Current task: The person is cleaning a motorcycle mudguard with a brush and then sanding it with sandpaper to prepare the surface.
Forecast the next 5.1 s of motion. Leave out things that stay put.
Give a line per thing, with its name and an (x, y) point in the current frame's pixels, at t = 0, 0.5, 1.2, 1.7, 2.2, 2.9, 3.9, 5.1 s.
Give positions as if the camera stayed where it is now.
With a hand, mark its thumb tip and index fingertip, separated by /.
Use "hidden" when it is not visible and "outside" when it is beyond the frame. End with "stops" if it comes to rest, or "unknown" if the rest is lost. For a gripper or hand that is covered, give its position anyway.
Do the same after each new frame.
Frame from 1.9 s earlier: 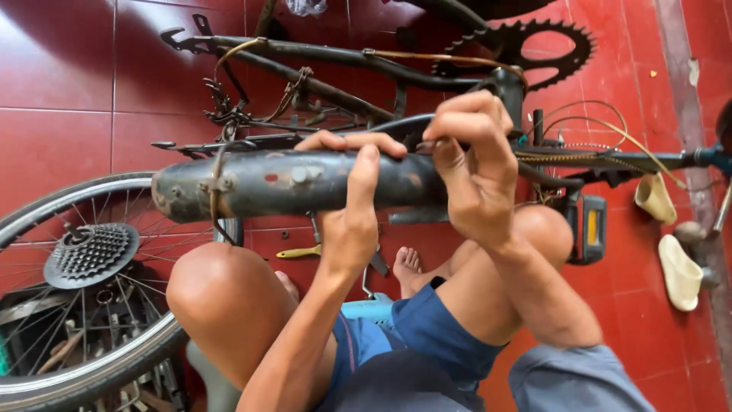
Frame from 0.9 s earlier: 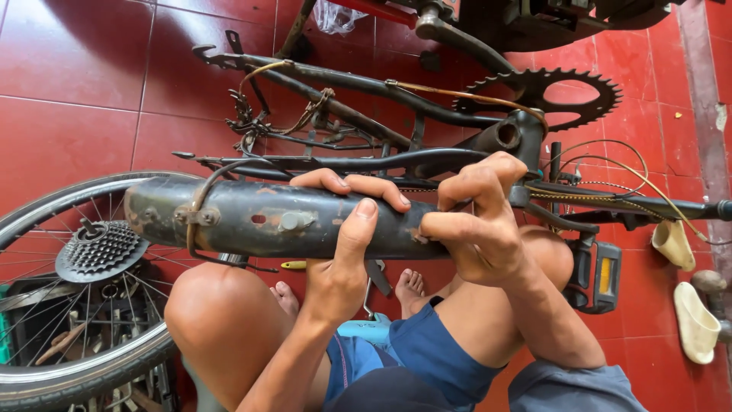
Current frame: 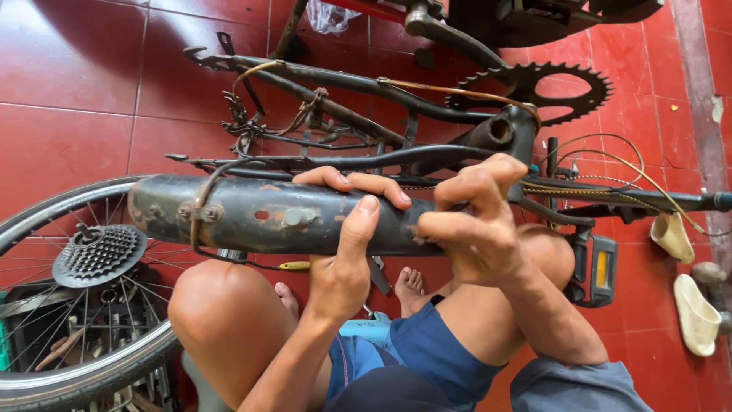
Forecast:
black rusty metal mudguard: (297, 217) (298, 219) (295, 224) (288, 218) (291, 215) (288, 220) (285, 223) (283, 226)
brown sandpaper strip: (422, 239) (422, 240) (451, 288) (444, 291) (447, 295) (442, 296) (441, 302) (437, 307)
left hand: (368, 205)/(343, 186) (368, 207)/(341, 187) (370, 203)/(363, 197) (365, 198)/(353, 191) (369, 200)/(358, 192) (365, 207)/(352, 196) (358, 209)/(346, 197) (358, 211)/(346, 202)
right hand: (422, 229)/(417, 231) (420, 230)/(418, 233) (439, 241)/(435, 235) (440, 240)/(438, 230) (436, 242)/(435, 233) (429, 242)/(428, 235) (428, 245)/(429, 241) (419, 251)/(421, 247)

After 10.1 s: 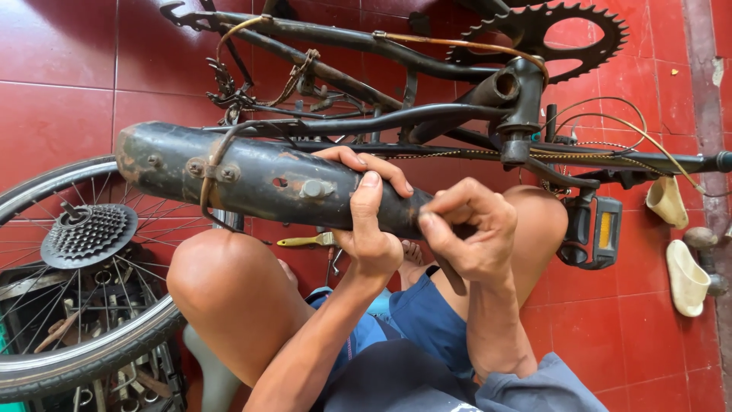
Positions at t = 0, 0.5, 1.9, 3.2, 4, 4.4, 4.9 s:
left hand: (370, 174)/(358, 163) (369, 173)/(353, 164) (376, 189)/(359, 175) (368, 184)/(352, 170) stops

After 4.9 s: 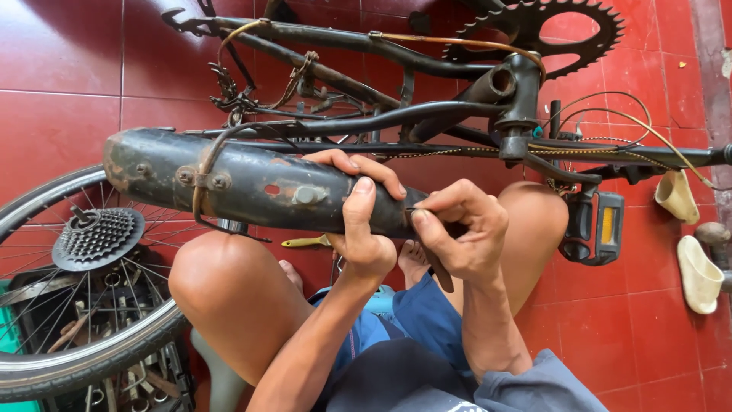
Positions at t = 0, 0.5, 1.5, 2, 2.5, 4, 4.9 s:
black rusty metal mudguard: (277, 191) (272, 192) (271, 224) (257, 211) (254, 217) (260, 238) (260, 230)
brown sandpaper strip: (437, 263) (468, 230) (417, 303) (398, 330) hidden (417, 230) hidden
yellow-handled brush: (309, 241) (309, 241) (366, 268) (384, 277) (440, 190) (409, 194) (412, 220)
left hand: (361, 180)/(348, 168) (346, 180)/(333, 168) (308, 194)/(293, 190) (298, 181)/(283, 177) (295, 187)/(281, 179) (306, 228)/(289, 206) (290, 206)/(276, 193)
right hand: (418, 216)/(420, 212) (495, 201)/(483, 198) (322, 244)/(325, 237) (378, 324)/(398, 316) (362, 223)/(364, 211) (384, 257)/(406, 208) (356, 229)/(367, 242)

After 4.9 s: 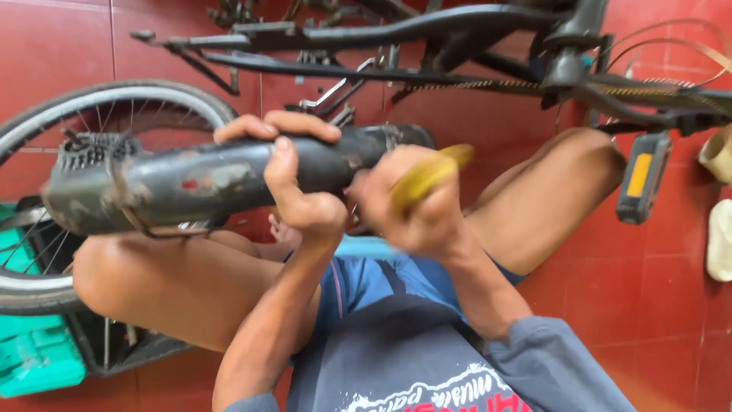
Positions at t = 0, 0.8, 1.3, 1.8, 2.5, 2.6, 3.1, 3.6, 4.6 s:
black rusty metal mudguard: (242, 177) (241, 162) (228, 162) (248, 163) (243, 174) (241, 171) (241, 178) (243, 170) (249, 171)
yellow-handled brush: (426, 179) (374, 195) (342, 206) stops
dark gray sandpaper piece: hidden hidden (351, 210) (447, 219) (410, 191) (431, 183) (401, 175) (415, 175) (429, 168)
left hand: (278, 152)/(264, 134) (261, 147)/(248, 127) (254, 143)/(240, 121) (275, 141)/(259, 117) (316, 138)/(303, 128) (313, 136)/(300, 128) (312, 135)/(300, 134) (313, 130)/(302, 126) (327, 139)/(314, 128)
right hand: (359, 183)/(371, 200) (360, 212)/(355, 206) (367, 218)/(366, 216) (474, 180)/(446, 181) (379, 194)/(394, 166) (399, 186)/(405, 163) (394, 183)/(387, 161) (388, 182)/(381, 167) (399, 182)/(403, 169)

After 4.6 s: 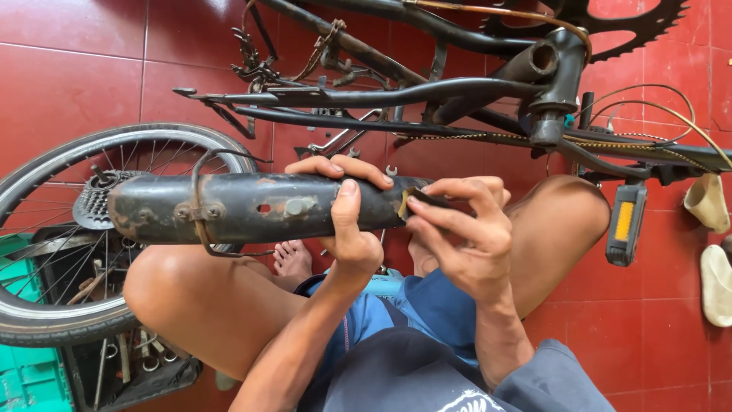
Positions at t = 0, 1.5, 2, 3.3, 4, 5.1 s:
black rusty metal mudguard: (281, 207) (310, 206) (317, 198) (315, 184) (320, 180) (324, 183)
dark gray sandpaper piece: (432, 206) (457, 252) (468, 259) stops
left hand: (348, 181)/(336, 172) (381, 186)/(368, 175) (402, 178)/(385, 174) (405, 168)/(385, 169) (407, 172)/(389, 170) (412, 177)/(394, 172)
right hand: (406, 217)/(410, 206) (442, 202)/(449, 206) (452, 203)/(456, 210) (442, 205)/(450, 210) stops

